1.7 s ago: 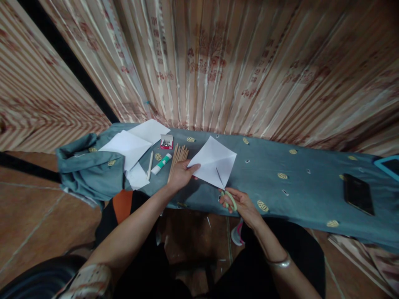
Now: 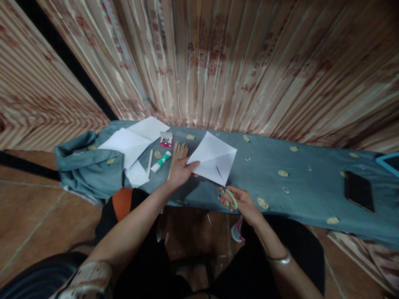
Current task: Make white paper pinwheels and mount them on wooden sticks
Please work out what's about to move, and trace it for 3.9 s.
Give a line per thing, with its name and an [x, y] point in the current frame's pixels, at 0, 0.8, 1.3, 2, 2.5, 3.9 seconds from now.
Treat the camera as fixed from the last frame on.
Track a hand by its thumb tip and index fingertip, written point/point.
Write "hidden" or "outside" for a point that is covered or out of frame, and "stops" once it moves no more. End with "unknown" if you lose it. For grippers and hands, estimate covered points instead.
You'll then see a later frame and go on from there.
creased white paper square: [213, 158] [215, 162] [215, 162] [215, 162] [207, 153] [226, 169]
scissors with pale green handles: [226, 189] [227, 189] [226, 189] [227, 190] [227, 190] [247, 172]
left hand: [200, 162]/[200, 164] [204, 166]/[201, 171] [202, 165]/[201, 169] [202, 165]/[202, 168] [195, 158]/[195, 159] [209, 172]/[214, 171]
right hand: [223, 194]/[219, 192] [222, 195]/[223, 201] [222, 195]/[222, 198] [221, 196]/[222, 196] [227, 196]/[222, 197] [236, 175]/[240, 171]

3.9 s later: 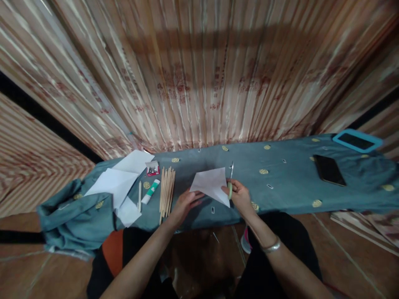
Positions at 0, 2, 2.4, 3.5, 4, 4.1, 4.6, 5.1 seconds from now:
creased white paper square: [211, 184] [182, 166] [186, 168] [187, 168] stops
scissors with pale green handles: [230, 182] [201, 208] [202, 207] [202, 205] stops
left hand: [194, 192]/[201, 189] [185, 174]/[180, 169] [188, 175]/[180, 168] unknown
right hand: [221, 188]/[225, 182] [194, 217]/[194, 212] [196, 213]/[195, 211] [196, 213]/[196, 210] stops

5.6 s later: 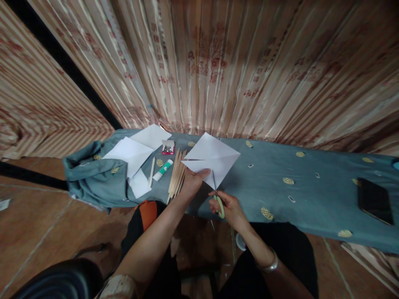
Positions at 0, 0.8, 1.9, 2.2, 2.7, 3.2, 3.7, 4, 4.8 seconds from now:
creased white paper square: [210, 159] [212, 160] [214, 162] [216, 163] [217, 164] [217, 164] [216, 164] [216, 164] [214, 162]
left hand: [211, 170]/[203, 160] [212, 172]/[207, 163] [214, 175]/[209, 166] [214, 176]/[211, 172] [215, 177]/[212, 175] [215, 177]/[212, 175] [215, 177]/[212, 175] [215, 177]/[212, 174] [214, 175]/[208, 168]

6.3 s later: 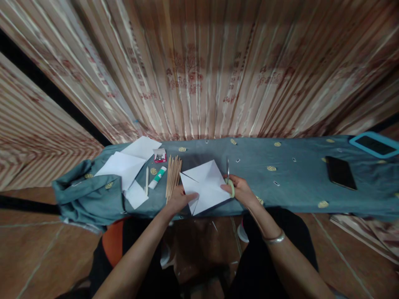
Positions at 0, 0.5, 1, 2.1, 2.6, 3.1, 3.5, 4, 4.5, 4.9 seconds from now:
creased white paper square: [204, 187] [213, 164] [203, 172] [199, 158] [185, 151] [181, 153] [186, 155] stops
scissors with pale green handles: [228, 179] [239, 171] [226, 179] [220, 188] [209, 168] [204, 187] stops
left hand: [199, 195]/[197, 189] [197, 181]/[202, 176] [200, 176]/[202, 171] [192, 161]/[193, 159] [177, 155]/[178, 151] [173, 157]/[175, 152] [179, 159]/[179, 156] stops
right hand: [220, 188]/[221, 181] [228, 172]/[228, 172] [216, 181]/[217, 179] [213, 191]/[214, 187] [202, 167]/[201, 168] [200, 194]/[197, 191] [200, 190]/[198, 190] stops

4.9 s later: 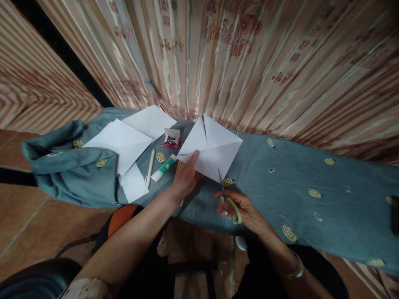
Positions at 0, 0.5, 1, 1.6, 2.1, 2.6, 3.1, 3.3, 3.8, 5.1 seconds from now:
creased white paper square: [209, 148] [209, 148] [208, 148] [211, 151] [212, 152] [213, 153] [215, 155] [215, 155] [217, 158] [219, 161]
left hand: [198, 152]/[201, 148] [198, 152]/[201, 148] [197, 152]/[200, 148] [201, 155]/[203, 151] [202, 155]/[204, 151] [203, 156]/[205, 152] [204, 158]/[206, 152] [205, 157]/[206, 152] [209, 159]/[209, 156] [211, 161]/[207, 155]

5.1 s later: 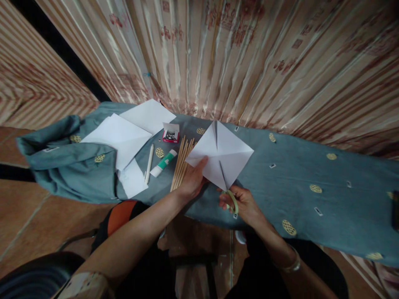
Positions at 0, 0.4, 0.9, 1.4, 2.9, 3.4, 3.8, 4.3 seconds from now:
creased white paper square: [218, 155] [218, 156] [218, 155] [209, 143] [246, 172] [238, 171] [228, 152] [221, 143]
scissors with pale green handles: [228, 190] [227, 191] [227, 190] [233, 197] [274, 181] [262, 182] [259, 190] [252, 203]
left hand: [210, 156]/[206, 150] [209, 157]/[208, 151] [209, 157]/[207, 150] [198, 146]/[199, 141] [230, 156]/[238, 165] [248, 184]/[238, 170] [235, 169]/[228, 157] [229, 160]/[220, 141]
right hand: [217, 195]/[218, 195] [217, 195]/[218, 195] [218, 196]/[218, 196] [227, 208]/[225, 203] [261, 186]/[259, 180] [251, 181]/[247, 176] [253, 193]/[243, 189] [248, 211]/[238, 209]

